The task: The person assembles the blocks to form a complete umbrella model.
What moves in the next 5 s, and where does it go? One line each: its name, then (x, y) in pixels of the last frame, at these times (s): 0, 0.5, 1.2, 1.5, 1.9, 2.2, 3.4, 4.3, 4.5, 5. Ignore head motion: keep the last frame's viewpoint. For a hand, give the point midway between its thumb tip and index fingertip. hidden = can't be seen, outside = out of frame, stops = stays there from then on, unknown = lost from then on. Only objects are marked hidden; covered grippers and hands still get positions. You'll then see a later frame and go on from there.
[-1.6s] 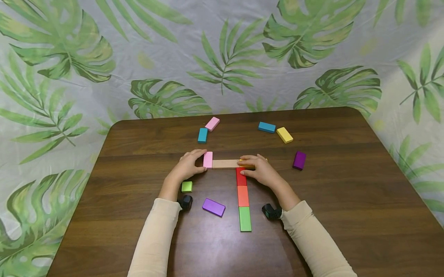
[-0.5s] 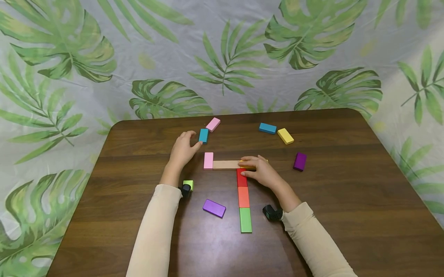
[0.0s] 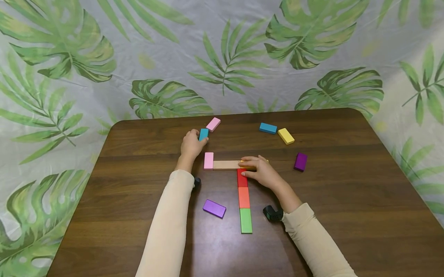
teal block: (204, 135) (205, 135) (216, 140) (216, 141) (216, 142) stops
left hand: (207, 136) (206, 140) (216, 143) (216, 145) (216, 146) (216, 147) (215, 147) (213, 134) (212, 131) (213, 128)

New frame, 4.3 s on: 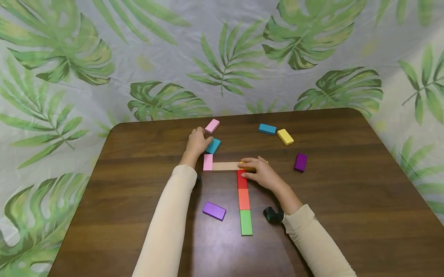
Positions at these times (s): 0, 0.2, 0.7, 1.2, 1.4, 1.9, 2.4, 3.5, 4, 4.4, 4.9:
pink block: (212, 126) (212, 126) (213, 126) (217, 125) (223, 125) (232, 134) (229, 135) stops
left hand: (212, 136) (211, 133) (212, 130) (214, 129) (220, 129) (229, 135) (227, 139) (227, 136) (225, 136) (224, 136) (221, 133)

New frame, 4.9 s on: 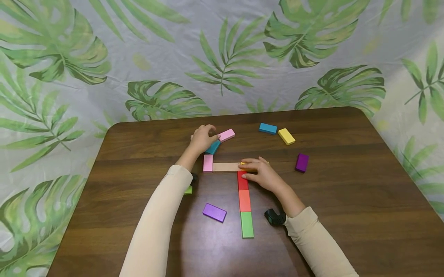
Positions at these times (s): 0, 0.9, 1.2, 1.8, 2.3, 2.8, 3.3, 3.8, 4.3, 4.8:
dark purple block: (302, 162) (302, 162) (302, 162) (302, 162) (302, 162) (302, 162) (302, 162) (297, 161) (284, 161) (276, 162)
left hand: (221, 133) (218, 146) unknown
right hand: (243, 171) (243, 171) (243, 171) (253, 159) (291, 151) (304, 156) (304, 161) (299, 160) (285, 160) (278, 161)

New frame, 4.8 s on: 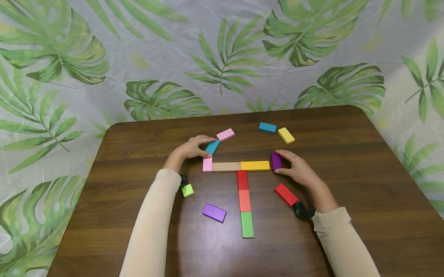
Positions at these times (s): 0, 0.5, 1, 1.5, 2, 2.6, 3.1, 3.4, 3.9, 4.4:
light yellow block: (286, 135) (286, 135) (286, 135) (286, 135) (286, 135) (286, 135) (286, 136) (287, 136) (277, 136) (268, 141)
right hand: (277, 160) (275, 161) (274, 161) (282, 152) (293, 135) (292, 136) (291, 139) (292, 138) (283, 139) (275, 143)

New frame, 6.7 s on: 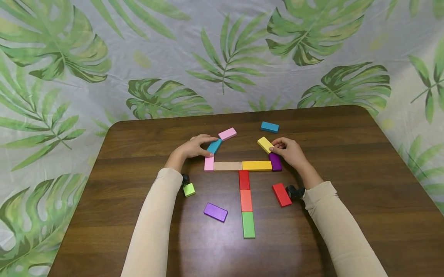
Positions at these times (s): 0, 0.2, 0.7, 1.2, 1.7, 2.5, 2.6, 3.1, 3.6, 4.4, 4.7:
blue block: (270, 127) (270, 127) (270, 127) (270, 127) (269, 127) (261, 127) (258, 127) (253, 130) (248, 134) stops
right hand: (273, 146) (274, 147) (278, 135) (279, 128) (277, 127) (268, 128) (265, 128) (260, 131) (256, 134) (254, 134) (260, 134)

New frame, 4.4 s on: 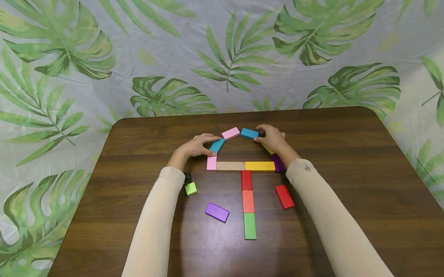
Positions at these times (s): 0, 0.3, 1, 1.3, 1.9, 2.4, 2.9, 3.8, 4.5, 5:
right hand: (258, 134) (264, 134) (270, 141) (269, 140) (258, 138) (259, 139) (260, 140) (264, 136) (284, 148) (296, 176)

